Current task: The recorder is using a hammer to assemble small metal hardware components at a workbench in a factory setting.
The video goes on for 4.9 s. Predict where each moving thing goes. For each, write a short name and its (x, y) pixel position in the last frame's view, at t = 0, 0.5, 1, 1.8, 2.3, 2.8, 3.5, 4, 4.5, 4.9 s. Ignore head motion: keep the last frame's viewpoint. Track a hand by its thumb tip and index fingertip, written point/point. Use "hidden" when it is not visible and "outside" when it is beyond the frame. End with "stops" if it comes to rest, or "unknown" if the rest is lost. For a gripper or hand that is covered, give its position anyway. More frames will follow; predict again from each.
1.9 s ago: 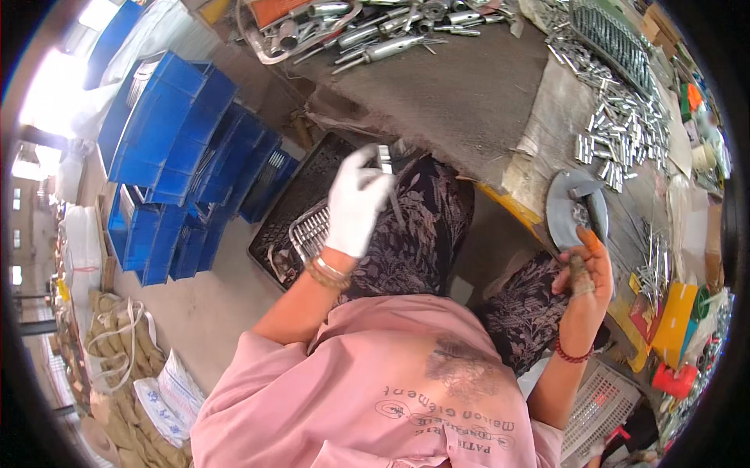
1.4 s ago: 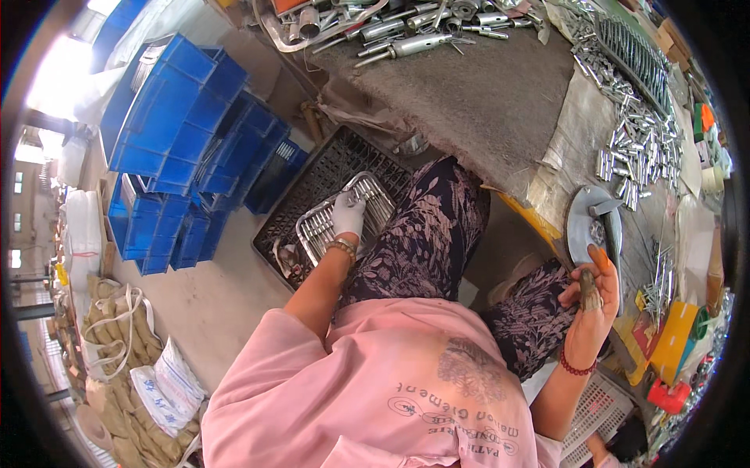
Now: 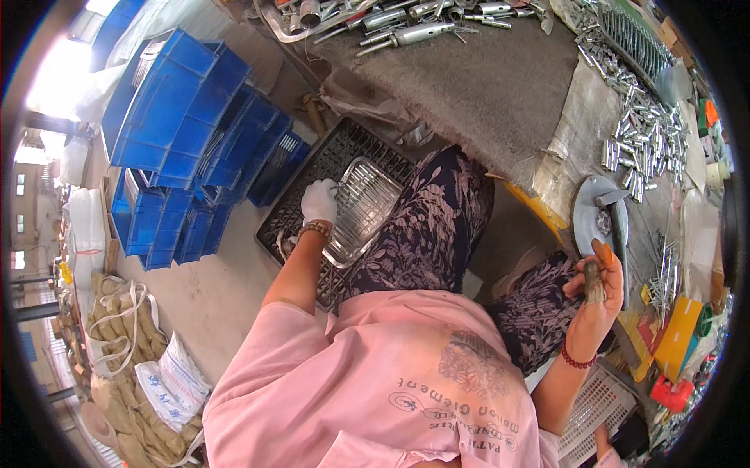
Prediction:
shiny metal tray of parts: (360, 213) (426, 205) stops
silver metal sleeve: hidden hidden hidden (589, 158) (571, 212) (574, 220) (574, 223) (569, 223) (573, 226) (574, 228)
thin metal rod: hidden hidden hidden hidden (617, 245) (588, 250) (589, 241) (591, 246) (595, 250) (589, 245)
left hand: (334, 189)/(334, 187) (328, 178)/(323, 175) (586, 139)/(603, 121) (578, 158)/(581, 147) (561, 209)/(571, 196) (565, 222)/(573, 212) (567, 224)/(571, 217) stops
right hand: (590, 268)/(595, 243) (572, 264)/(574, 242) (567, 285)/(575, 259) (653, 264)/(670, 243) (610, 250)/(622, 237) (591, 276)/(599, 256) (598, 263)/(600, 251) (638, 267)/(648, 252) (651, 255)/(658, 247) (591, 260)/(604, 239)

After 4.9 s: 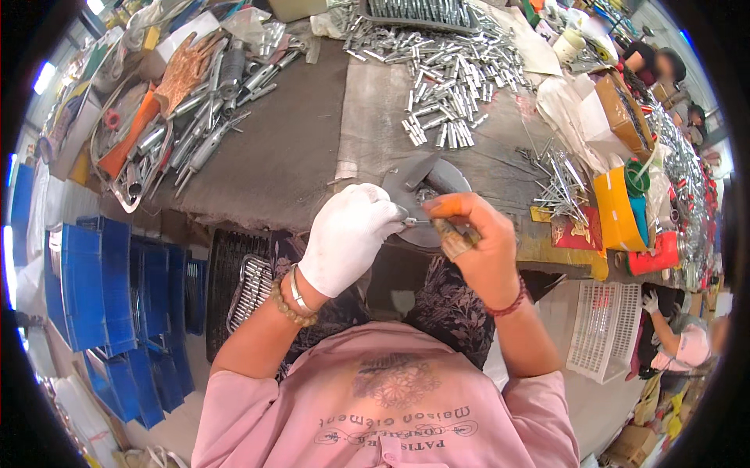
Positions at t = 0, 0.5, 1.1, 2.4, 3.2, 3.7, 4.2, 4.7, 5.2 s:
dark hammer: (443, 187) (443, 187) (460, 197) (464, 211) stops
silver metal sleeve: (405, 221) (406, 221) (405, 222) (409, 216) (244, 237) (255, 279) hidden hidden hidden
thin metal rod: (431, 223) (436, 223) (443, 222) (426, 246) (273, 266) hidden hidden hidden hidden
left hand: (395, 227)/(397, 217) (394, 229)/(395, 216) (395, 228)/(396, 214) (385, 241)/(383, 211) (251, 249)/(231, 230) (265, 280)/(252, 278) (202, 269)/(204, 271) (392, 154)/(400, 141) (394, 137)/(388, 128)
right hand: (439, 235)/(435, 212) (435, 232)/(425, 215) (484, 226)/(475, 184) (441, 282)/(438, 256) (418, 250)/(421, 210) (389, 269)/(411, 207) (382, 270)/(395, 213) (436, 290)/(434, 245) (544, 177)/(545, 169)

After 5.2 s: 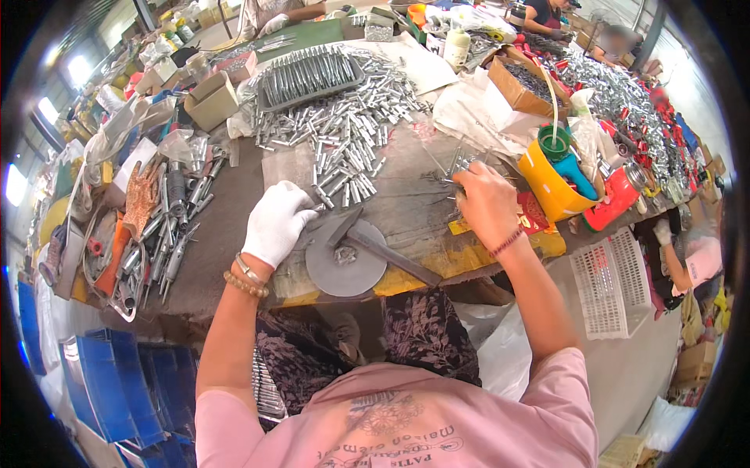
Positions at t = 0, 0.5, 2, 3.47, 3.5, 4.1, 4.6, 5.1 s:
dark hammer: (386, 254) (386, 254) (386, 254) (386, 254) (386, 254) (386, 254) (386, 254) (387, 236)
silver metal sleeve: (318, 208) (335, 279) (332, 285) (338, 283) (337, 284) (339, 278) stops
thin metal rod: hidden hidden (341, 284) (368, 274) (368, 275) (351, 274) (358, 273) (365, 272)
left hand: (313, 213)/(307, 207) (331, 285)/(325, 278) (326, 293)/(325, 283) (336, 290)/(334, 282) (336, 291)/(334, 282) (333, 287)/(329, 278) stops
right hand: (462, 192)/(459, 184) (451, 200)/(454, 188) (364, 288)/(349, 280) (454, 185)/(449, 173) (455, 185)/(450, 173) (362, 270)/(338, 243) (351, 281)/(321, 259) (403, 252)/(384, 225)

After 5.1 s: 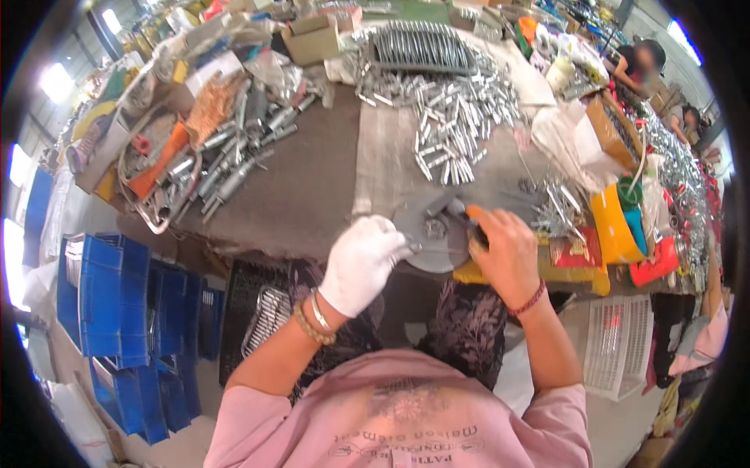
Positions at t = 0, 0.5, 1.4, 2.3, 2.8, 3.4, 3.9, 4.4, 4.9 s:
dark hammer: (471, 222) (455, 262) (468, 228) stops
silver metal sleeve: (412, 247) (410, 249) (411, 245) (270, 263) (273, 321) hidden hidden hidden hidden
thin metal rod: (442, 250) (436, 259) (427, 273) (302, 298) hidden hidden hidden hidden hidden
silver metal sleeve: hidden hidden hidden hidden hidden hidden hidden (413, 181) (405, 228)
left hand: (405, 254)/(408, 245) (403, 255)/(406, 245) (396, 255)/(398, 221) (275, 277)/(263, 255) (280, 323)/(270, 321) (238, 305)/(237, 304) (399, 186)/(407, 177) (410, 182)/(411, 169) (393, 224)/(396, 219)
right hand: (480, 243)/(472, 210) (475, 279)/(452, 248) (438, 303)/(440, 281) (441, 266)/(440, 239) (439, 254)/(460, 214) (433, 262)/(446, 224) (417, 270)/(430, 235) (522, 184)/(530, 154) (503, 189)/(500, 166)

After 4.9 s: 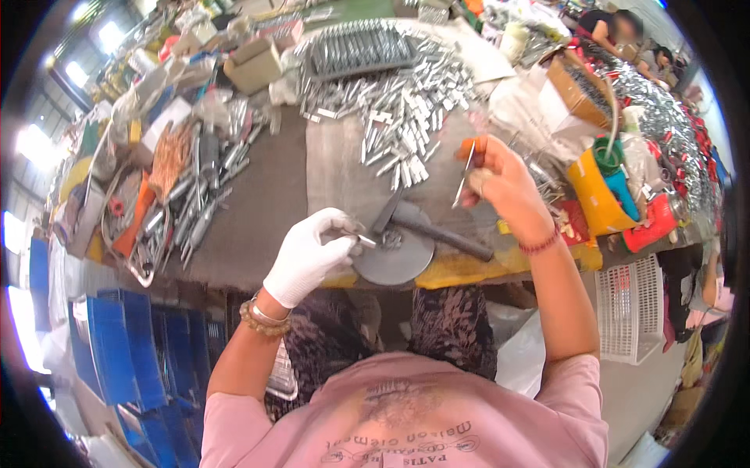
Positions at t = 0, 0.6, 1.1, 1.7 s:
silver metal sleeve: (364, 241) (368, 259) stops
thin metal rod: (464, 174) (395, 258) (392, 258) (403, 256)
left hand: (351, 240)/(355, 233) (360, 266)/(361, 251) (362, 266)/(361, 255) (362, 272)/(362, 258)
right hand: (463, 181)/(456, 157) (418, 269)/(409, 259) (419, 265)/(406, 261) (491, 194)/(487, 180)

